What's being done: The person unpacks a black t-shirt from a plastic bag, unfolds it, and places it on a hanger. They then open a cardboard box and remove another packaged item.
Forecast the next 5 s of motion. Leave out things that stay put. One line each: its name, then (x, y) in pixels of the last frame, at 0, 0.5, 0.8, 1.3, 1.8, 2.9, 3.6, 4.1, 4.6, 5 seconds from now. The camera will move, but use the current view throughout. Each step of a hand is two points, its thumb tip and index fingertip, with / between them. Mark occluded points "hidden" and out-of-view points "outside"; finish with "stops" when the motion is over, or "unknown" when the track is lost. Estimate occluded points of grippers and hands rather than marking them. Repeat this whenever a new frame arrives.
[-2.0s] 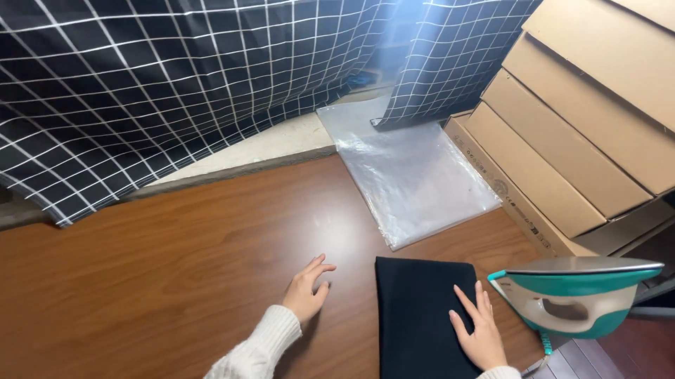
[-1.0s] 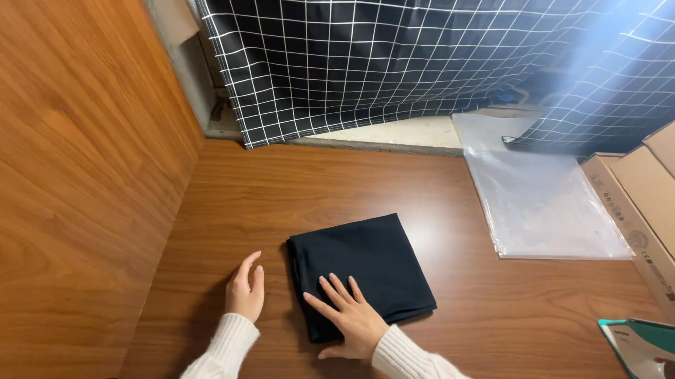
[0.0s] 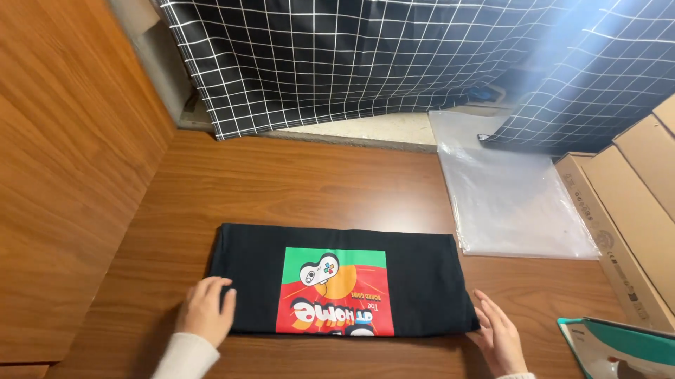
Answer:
black printed t-shirt: (340, 282) (336, 283) (335, 282) (338, 279) (332, 290) (324, 300) (328, 323) (329, 316) (331, 266) (329, 277)
left hand: (230, 293)/(229, 283) (210, 315)/(207, 321) (217, 299)/(216, 310) (231, 264)/(225, 271) (205, 219)/(223, 222) (268, 309)/(272, 281) (220, 304)/(209, 290) (230, 239)/(240, 244) (281, 244)/(279, 223) (287, 272)/(276, 239)
right hand: (483, 303)/(474, 290) (464, 306)/(469, 301) (443, 293)/(437, 297) (445, 285)/(438, 287) (465, 233)/(440, 233) (408, 311)/(404, 290) (437, 307)/(455, 284) (456, 244)/(439, 260) (394, 238)/(394, 220) (383, 264)/(393, 239)

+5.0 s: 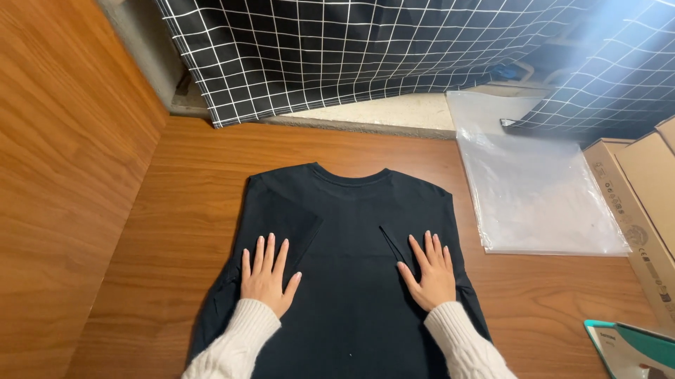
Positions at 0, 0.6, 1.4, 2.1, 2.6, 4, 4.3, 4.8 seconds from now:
black printed t-shirt: (343, 279) (345, 307) (349, 308) (344, 304) (342, 310) (341, 301) (342, 292) (344, 273)
left hand: (298, 274)/(285, 240) (277, 320)/(301, 287) (154, 267)/(156, 255) (363, 342)/(362, 310) (273, 307)/(276, 278) (343, 298)/(337, 263) (334, 264)/(327, 232) (311, 216)/(306, 193)
right hand: (401, 265)/(411, 236) (420, 322)/(402, 286) (544, 291)/(533, 278) (358, 332)/(354, 302) (434, 315)/(428, 286) (353, 297)/(348, 270) (368, 266)/(367, 240) (394, 213)/(402, 195)

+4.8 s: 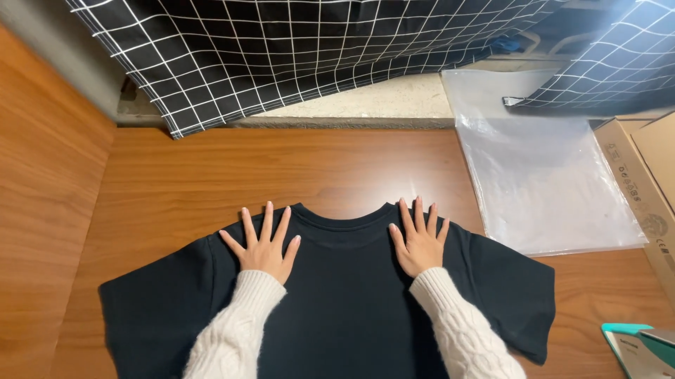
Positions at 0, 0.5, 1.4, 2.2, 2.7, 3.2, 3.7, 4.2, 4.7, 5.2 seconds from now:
black printed t-shirt: (340, 300) (335, 305) outside hidden hidden hidden hidden hidden hidden hidden
left hand: (297, 239)/(289, 211) (295, 226)/(283, 221) outside unknown
right hand: (391, 226)/(399, 203) (404, 227)/(415, 226) unknown

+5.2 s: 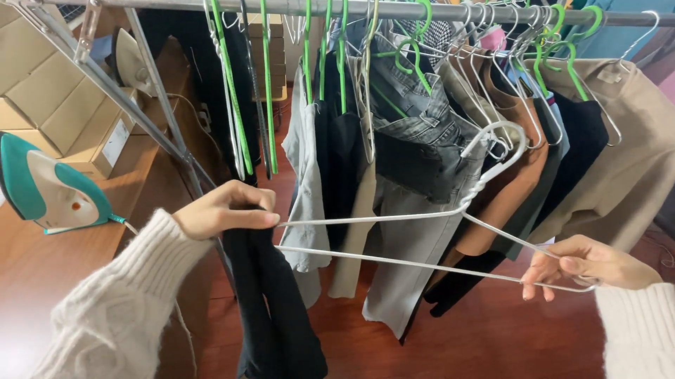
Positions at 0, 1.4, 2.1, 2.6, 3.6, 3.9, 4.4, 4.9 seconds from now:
black printed t-shirt: (272, 305) (260, 289) (273, 263) (295, 284) (314, 298) (304, 288) (304, 293) (321, 293)
white wire hanger: (448, 232) (323, 196) (235, 168) (259, 217) (318, 240) (346, 219) (373, 214) (326, 217)
left hand: (278, 221)/(259, 235) (290, 191)/(272, 193) (199, 170)/(195, 168) (235, 218)/(230, 220) (299, 247)/(285, 246) (213, 252)/(204, 239) (122, 264)/(114, 269) (235, 248)/(214, 257)
right hand: (562, 262)/(527, 285) (421, 214)/(401, 208) (425, 213)/(426, 226) (459, 192)/(458, 207) (363, 248)/(373, 244) (402, 232)/(403, 231) (429, 233)/(431, 220) (404, 227)/(410, 221)

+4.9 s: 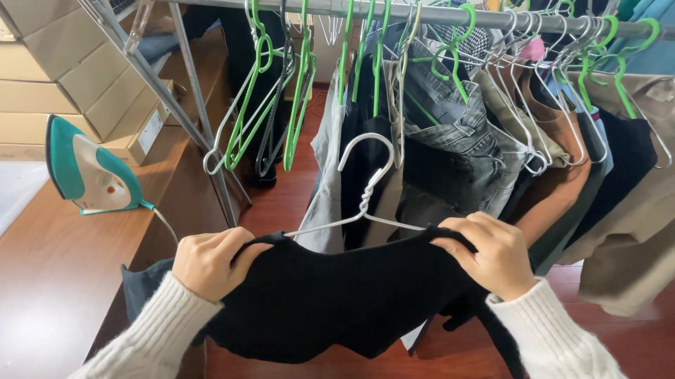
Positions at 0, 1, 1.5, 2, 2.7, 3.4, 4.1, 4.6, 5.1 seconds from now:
black printed t-shirt: (337, 295) (348, 297) (330, 210) (335, 201) (324, 195) (324, 195) hidden hidden hidden
white wire hanger: (362, 219) (311, 207) (317, 74) (310, 44) (329, 39) hidden hidden hidden hidden
left hand: (266, 242)/(245, 249) (252, 220)/(256, 219) (191, 229)/(206, 224) (148, 217)/(163, 214) (181, 211)/(196, 206) outside unknown
right hand: (435, 236)/(442, 229) (356, 271)/(370, 277) (334, 142)/(353, 150) (326, 110)/(342, 113) (320, 165)/(316, 179) (161, 270)/(164, 287) outside outside outside

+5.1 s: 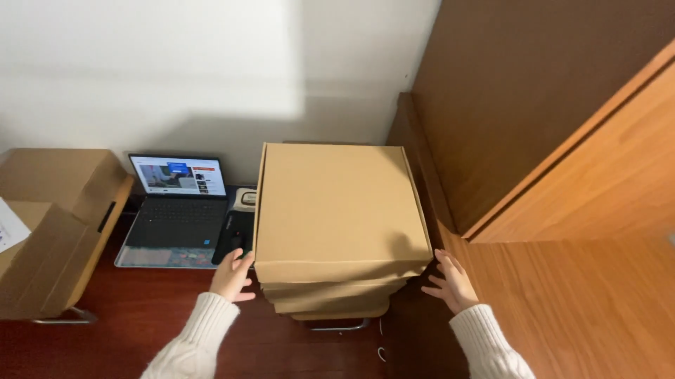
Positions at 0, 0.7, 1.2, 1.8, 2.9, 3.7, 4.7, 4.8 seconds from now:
flat brown cardboard box: (340, 211) (341, 208) (338, 216) (321, 253) outside outside outside outside
left hand: (255, 252)/(238, 251) (265, 243)/(258, 248) (253, 259)/(242, 252) (208, 275)/(218, 257) (500, 354)/(490, 339) (616, 266)/(587, 271) (589, 276)/(579, 270) (589, 276)/(576, 269)
right hand: (438, 248)/(444, 253) (422, 230)/(420, 240) (433, 253)/(430, 255) (447, 338)/(443, 342) outside outside outside outside

